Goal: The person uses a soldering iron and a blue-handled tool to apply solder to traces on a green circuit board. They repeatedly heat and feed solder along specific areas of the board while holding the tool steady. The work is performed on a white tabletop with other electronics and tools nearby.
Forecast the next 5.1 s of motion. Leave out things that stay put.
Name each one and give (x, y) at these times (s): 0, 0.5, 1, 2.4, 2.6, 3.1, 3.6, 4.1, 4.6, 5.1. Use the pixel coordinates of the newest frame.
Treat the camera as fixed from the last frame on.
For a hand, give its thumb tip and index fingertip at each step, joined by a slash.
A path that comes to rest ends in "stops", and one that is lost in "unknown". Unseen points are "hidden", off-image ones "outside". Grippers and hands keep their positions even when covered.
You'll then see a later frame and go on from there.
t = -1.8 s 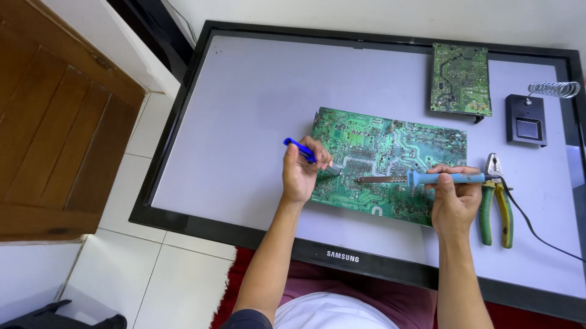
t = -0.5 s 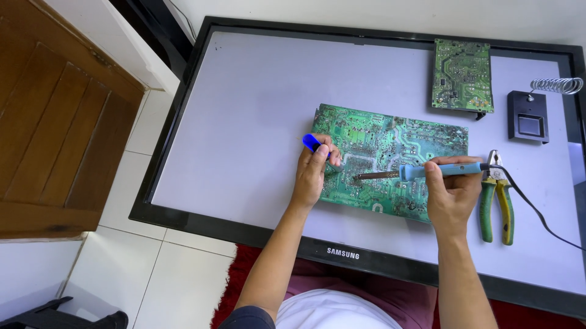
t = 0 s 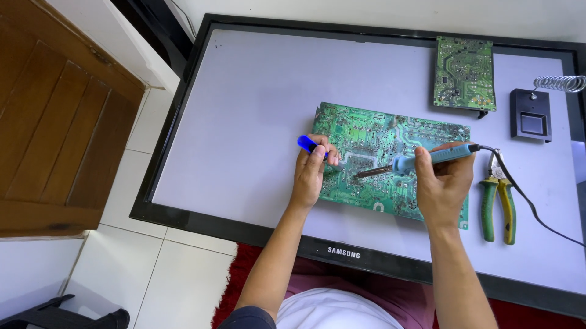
light blue soldering iron: (409, 164) (420, 169) (421, 173) (437, 179) (437, 178) (412, 174) (411, 174) (412, 175) (415, 176) (420, 173)
dark blue desoldering pump: (319, 151) (315, 154) (324, 155) (353, 158) (359, 156) (313, 153) (319, 146) (314, 145) (328, 150) (339, 149)
left hand: (321, 146)/(327, 152) (319, 150)/(325, 154) (322, 157)/(337, 165) (375, 167)/(372, 146) (375, 160)/(377, 151) (289, 148)/(324, 160) (321, 142)/(336, 147) (318, 141)/(333, 141) (330, 144)/(344, 144) (353, 150)/(357, 143)
right hand: (422, 149)/(436, 151) (441, 151)/(452, 162) (443, 161)/(455, 168) (464, 171)/(470, 178) (464, 170)/(472, 177) (433, 167)/(440, 168) (434, 167)/(442, 170) (434, 170)/(441, 171) (441, 170)/(447, 171) (447, 169)/(452, 171)

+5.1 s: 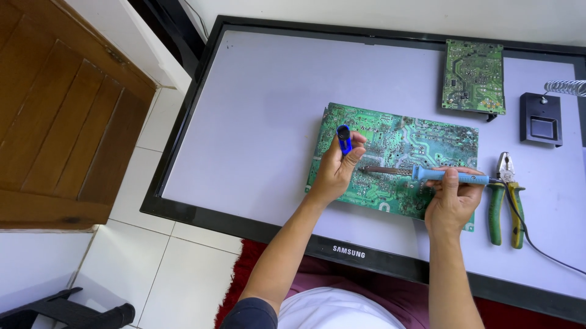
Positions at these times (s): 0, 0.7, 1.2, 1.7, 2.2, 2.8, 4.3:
light blue soldering iron: (427, 174) (431, 160) (436, 167) (434, 169) (426, 158) (423, 151) (436, 170)
dark blue desoldering pump: (346, 147) (319, 144) (327, 132) (322, 135) (325, 134) (341, 135) (324, 141)
left hand: (360, 148)/(364, 141) (308, 131)/(329, 152) (332, 129)/(346, 128) (323, 131)/(338, 134) (325, 127)/(339, 131) (339, 127)/(355, 131) (311, 140)/(333, 146)
right hand: (453, 169)/(459, 172) (457, 158)/(460, 160) (469, 162)/(467, 165) (461, 166)/(464, 168) (447, 143)/(455, 153) (441, 135)/(448, 138) (462, 162)/(467, 168)

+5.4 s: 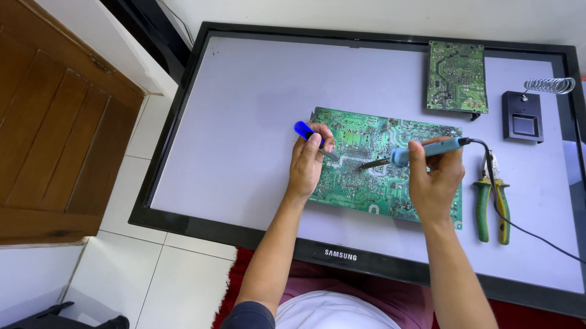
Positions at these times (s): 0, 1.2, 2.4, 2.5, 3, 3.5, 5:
light blue soldering iron: (407, 155) (443, 175) (411, 165) (405, 163) (394, 151) (398, 147) (428, 174)
dark blue desoldering pump: (315, 141) (357, 145) (319, 141) (319, 139) (306, 139) (320, 134) (331, 150)
left hand: (317, 135)/(330, 136) (373, 149)/(375, 144) (325, 138)/(334, 151) (325, 137)/(337, 146) (309, 135)/(323, 135) (333, 133)/(328, 124) (334, 147)/(343, 161)
right hand: (418, 143)/(429, 146) (469, 169)/(475, 173) (421, 158)/(431, 158) (414, 157)/(424, 156) (388, 148)/(390, 146) (396, 139)/(405, 138) (448, 168)/(450, 171)

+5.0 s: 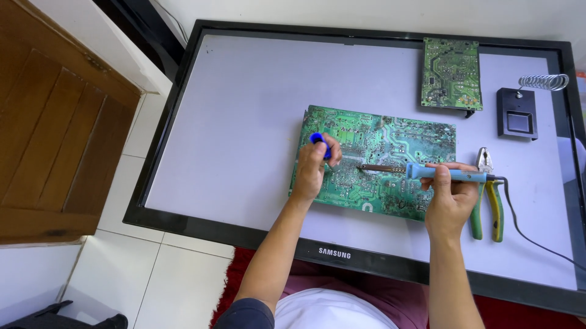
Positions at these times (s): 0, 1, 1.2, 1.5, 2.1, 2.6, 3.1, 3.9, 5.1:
light blue soldering iron: (421, 172) (407, 169) (401, 164) (401, 163) (419, 173) (422, 175) (446, 177) (418, 168) (402, 152)
dark blue desoldering pump: (323, 149) (320, 145) (318, 141) (323, 140) (336, 143) (340, 143) (344, 134) (318, 150) (309, 136)
left hand: (326, 146)/(335, 160) (324, 141)/(337, 153) (320, 135)/(335, 146) (324, 134)/(339, 146) (337, 136)/(351, 148) (342, 137)/(354, 149) (356, 136)/(361, 139) (316, 145)/(326, 165) (311, 133)/(322, 143)
right hand: (441, 166)/(443, 168) (420, 158)/(428, 164) (415, 153)/(422, 159) (412, 153)/(421, 158) (437, 163)/(441, 171) (444, 169)/(446, 174) (474, 170)/(476, 176) (439, 160)/(442, 163) (414, 137)/(423, 143)

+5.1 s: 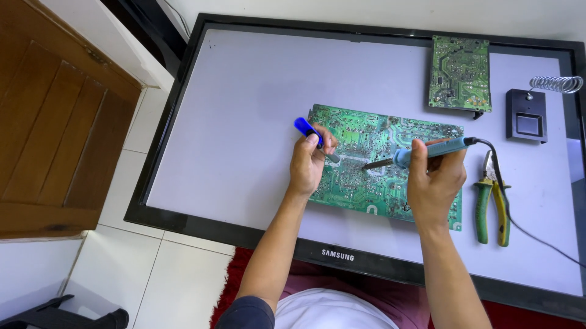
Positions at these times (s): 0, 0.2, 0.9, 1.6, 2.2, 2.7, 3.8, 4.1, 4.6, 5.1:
light blue soldering iron: (409, 156) (404, 160) (443, 176) (432, 177) (410, 162) (409, 142) (414, 178) (413, 181) (403, 176) (384, 154)
dark blue desoldering pump: (314, 138) (320, 140) (357, 144) (315, 143) (320, 149) (318, 147) (313, 147) stops
left hand: (316, 135)/(328, 145) (323, 136)/(335, 147) (360, 146)/(371, 153) (315, 146)/(330, 148) (321, 146)/(330, 162) (321, 146)/(330, 157) (317, 147)/(325, 156) stops
right hand: (422, 141)/(431, 147) (409, 150)/(418, 152) (470, 167)/(471, 175) (459, 171)/(457, 172) (432, 153)/(431, 154) (423, 133)/(434, 126) (435, 166)/(419, 176) (434, 171)/(418, 179) (422, 155)/(412, 176) (394, 131)/(390, 155)

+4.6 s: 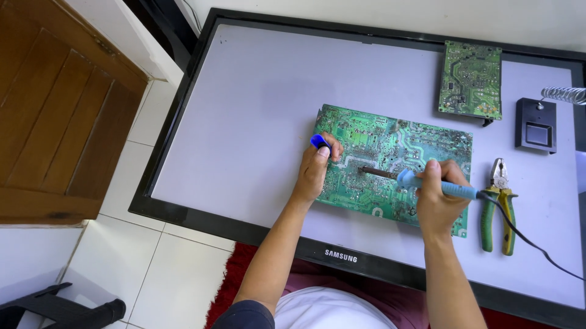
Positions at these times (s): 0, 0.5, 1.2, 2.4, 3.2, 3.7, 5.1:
light blue soldering iron: (413, 181) (396, 158) (400, 157) (419, 181) (418, 183) (431, 182) (414, 183)
dark blue desoldering pump: (324, 148) (324, 148) (322, 145) (323, 139) (341, 143) (345, 144) (326, 144)
left hand: (327, 147)/(336, 158) (328, 146)/(335, 158) (325, 144)/(332, 156) (324, 137)/(336, 143) (343, 141)/(355, 147) (347, 142)/(359, 149) (330, 141)/(341, 159)
right hand: (434, 161)/(422, 181) (407, 135)/(402, 158) (412, 134)/(408, 156) (449, 161)/(435, 181) (448, 164)/(433, 183) (461, 164)/(451, 183) (442, 165)/(430, 183)

